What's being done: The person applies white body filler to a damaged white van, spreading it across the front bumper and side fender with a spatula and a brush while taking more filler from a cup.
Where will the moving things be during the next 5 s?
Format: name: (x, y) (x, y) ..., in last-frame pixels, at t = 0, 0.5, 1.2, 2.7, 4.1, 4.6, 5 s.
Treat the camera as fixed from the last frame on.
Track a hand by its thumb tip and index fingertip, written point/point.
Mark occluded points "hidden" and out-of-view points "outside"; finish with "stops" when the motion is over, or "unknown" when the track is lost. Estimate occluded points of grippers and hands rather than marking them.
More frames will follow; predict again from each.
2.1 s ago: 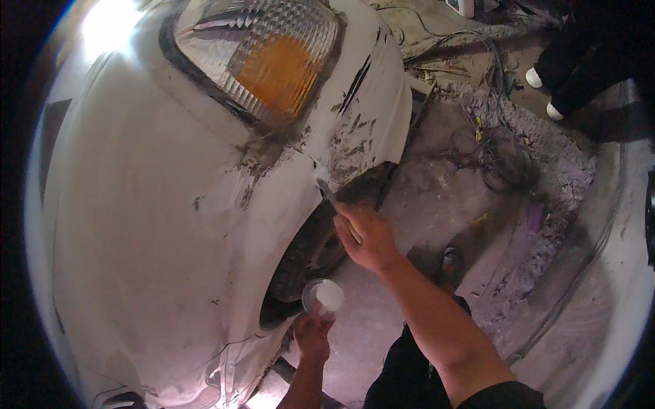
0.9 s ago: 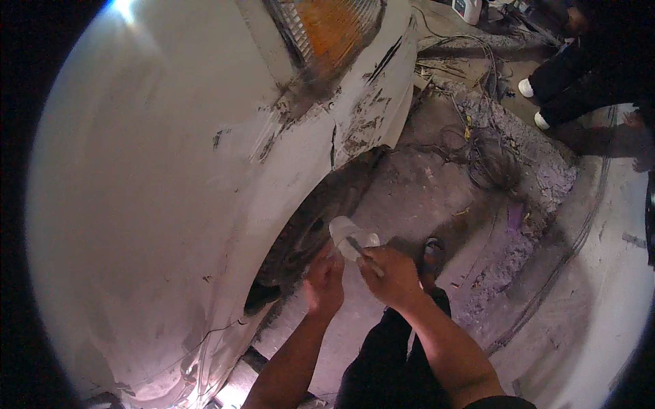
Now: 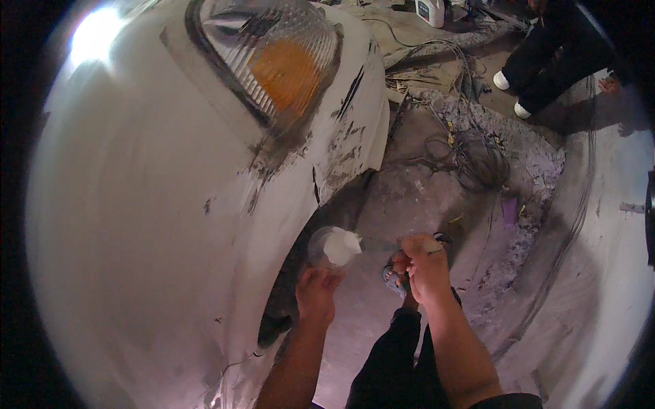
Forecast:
clear plastic cup of white filler: (334, 248) (322, 272) (324, 284) (319, 292) (316, 300) stops
small paintbrush with pale handle: (394, 246) (373, 119) (408, 49) (360, 177) (357, 196) (342, 226) (376, 181)
left hand: (323, 264)/(325, 266) (315, 289)/(314, 284) (321, 298)/(322, 296) (315, 308)/(317, 306) (311, 316)/(313, 314) stops
right hand: (408, 241)/(404, 245) (376, 127)/(379, 120) (413, 50)/(409, 52) (360, 185)/(360, 167) (360, 206)/(360, 194) (344, 234)/(345, 221) (378, 187)/(376, 183)

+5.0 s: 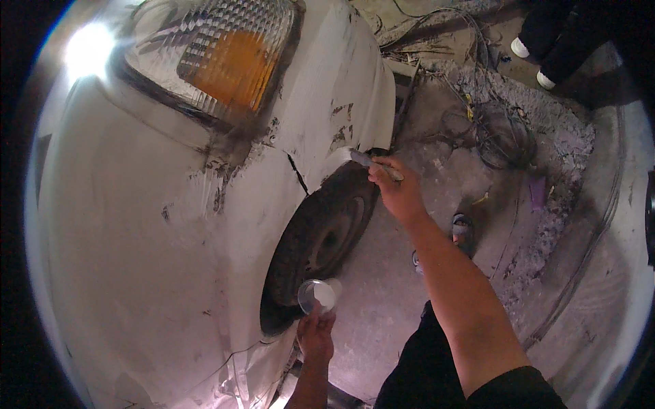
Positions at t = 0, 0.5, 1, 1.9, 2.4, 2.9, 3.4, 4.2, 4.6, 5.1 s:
clear plastic cup of white filler: (319, 296) (320, 296) (322, 295) (327, 281) (329, 278) (330, 280) (327, 280) (325, 282) (322, 282) (321, 286)
small paintbrush with pale handle: (370, 164) (382, 166) (386, 153) (383, 154) (365, 150) (352, 169) (353, 131) (371, 160) (364, 171) (337, 214)
left hand: (313, 313)/(316, 306) (315, 310)/(317, 309) (317, 310)/(319, 309) (320, 300)/(322, 293) (323, 295)/(327, 288) (323, 297)/(326, 289) (319, 299)/(322, 292) (319, 302)/(322, 296) (316, 299)/(319, 301) (315, 308)/(316, 300)
right hand: (373, 171)/(372, 165) (383, 173)/(382, 169) (390, 151)/(388, 149) (381, 159)/(381, 155) (372, 155)/(369, 148) (356, 177)/(354, 166) (357, 150)/(355, 132) (383, 158)/(380, 152) (367, 179)/(368, 170) (332, 234)/(336, 220)

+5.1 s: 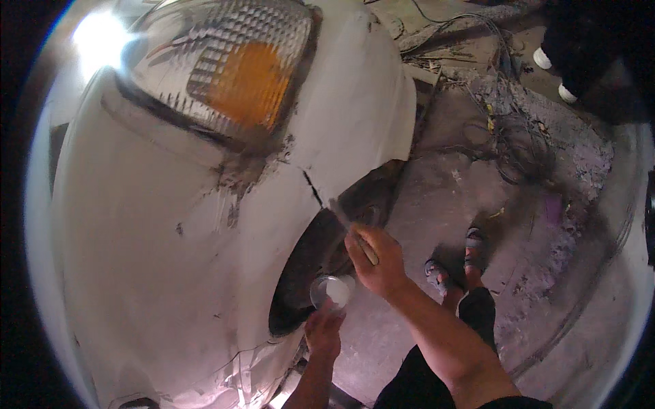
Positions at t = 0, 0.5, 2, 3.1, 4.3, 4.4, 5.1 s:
clear plastic cup of white filler: (332, 292) hidden (392, 264) (414, 127) (387, 177) (388, 176) (396, 192)
small paintbrush with pale handle: (351, 229) (300, 280) (393, 295) (472, 37) (409, 6) outside outside
left hand: (323, 314)/(325, 306) (340, 320)/(337, 310) (378, 286)/(377, 283) (409, 142)/(410, 143) (384, 193)/(386, 191) (384, 194)/(386, 192) (390, 213)/(392, 212)
right hand: (344, 248)/(349, 235) (303, 293)/(298, 276) (395, 303)/(391, 286) (484, 31)/(478, 38) (415, 6)/(410, 8) outside/(406, 1) outside

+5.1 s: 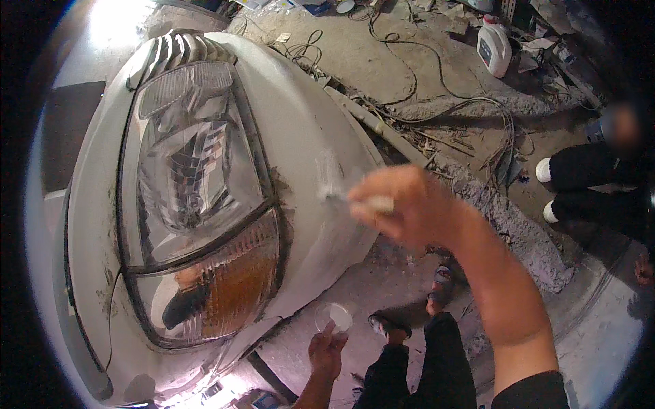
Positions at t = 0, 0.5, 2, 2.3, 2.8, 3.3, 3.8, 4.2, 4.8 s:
clear plastic cup of white filler: (335, 319) (336, 322) (331, 325) (333, 324) (325, 327) (332, 331) stops
small paintbrush with pale handle: (356, 199) (374, 216) (363, 265) (347, 299) (350, 299) (402, 217) (336, 306) (394, 240) (402, 228)
left hand: (326, 336)/(328, 333) (328, 336)/(333, 331) (328, 341)/(330, 331) (328, 340)/(329, 332) (323, 342)/(323, 333) (329, 345)/(329, 335) (337, 346)/(331, 334) (337, 350)/(331, 339) (331, 341)/(330, 335)
right hand: (358, 208)/(359, 198) (382, 225)/(379, 212) (363, 278)/(361, 264) (352, 309)/(350, 298) (353, 308)/(355, 294) (412, 222)/(407, 213) (342, 319)/(341, 305) (396, 248)/(395, 238) (394, 248)/(397, 235)

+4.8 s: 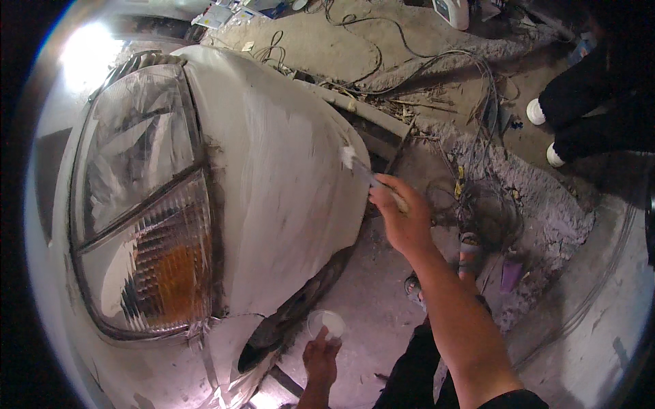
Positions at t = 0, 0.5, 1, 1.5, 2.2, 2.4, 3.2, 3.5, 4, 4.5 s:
clear plastic cup of white filler: (326, 325) (330, 318) (337, 313) (343, 311) (343, 309) (340, 311) (335, 313) (335, 313) (337, 318) (340, 321)
small paintbrush with pale handle: (374, 181) (358, 139) (365, 159) (371, 136) (365, 175) (376, 163) (369, 222) (365, 177) (359, 184) (372, 144)
left hand: (328, 340)/(327, 333) (325, 332)/(324, 334) (346, 330)/(338, 319) (349, 329)/(341, 315) (354, 327)/(343, 315) (353, 328)/(343, 317) (337, 329)/(334, 319) (334, 329)/(333, 323) (337, 334)/(338, 331) (336, 334)/(336, 331)
right hand: (369, 206)/(371, 192) (362, 156)/(360, 146) (382, 155)/(370, 157) (387, 132)/(379, 139) (376, 169)/(373, 175) (389, 160)/(384, 169) (379, 207)/(376, 210) (375, 178)/(371, 182) (358, 199)/(361, 191) (371, 151)/(370, 145)

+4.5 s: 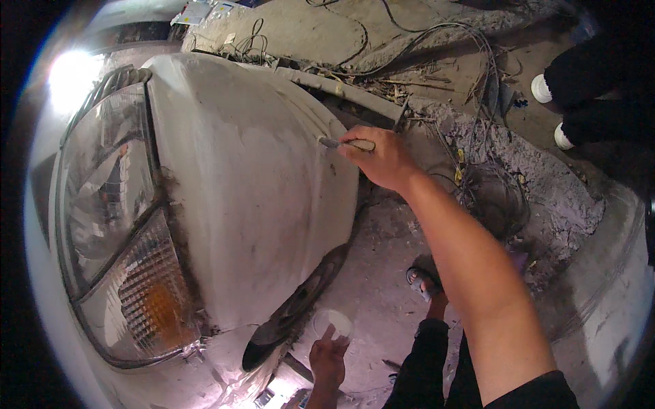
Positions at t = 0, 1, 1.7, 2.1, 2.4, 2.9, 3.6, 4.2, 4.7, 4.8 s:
clear plastic cup of white filler: (333, 325) (335, 317) (333, 314) (331, 313) (330, 300) (352, 281) (353, 278) (339, 282) (327, 310) (326, 313)
small paintbrush with pale handle: (346, 144) (352, 162) (353, 189) (351, 182) (368, 210) (359, 304) (390, 282) (397, 228) (355, 193) (355, 180)
left hand: (329, 339)/(329, 335) (340, 334)/(339, 333) (329, 328)/(332, 326) (336, 329)/(334, 318) (339, 320)/(331, 307) (346, 301)/(338, 290) (348, 299)/(347, 298) (339, 300)/(340, 298) (323, 325)/(328, 323) (323, 326)/(327, 324)
right hand: (345, 153)/(345, 144) (349, 169)/(351, 160) (354, 194)/(355, 186) (352, 190)/(354, 184) (370, 219)/(371, 213) (365, 317)/(362, 310) (398, 280)/(398, 278) (406, 223)/(406, 226) (353, 192)/(355, 189) (352, 188)/(355, 185)

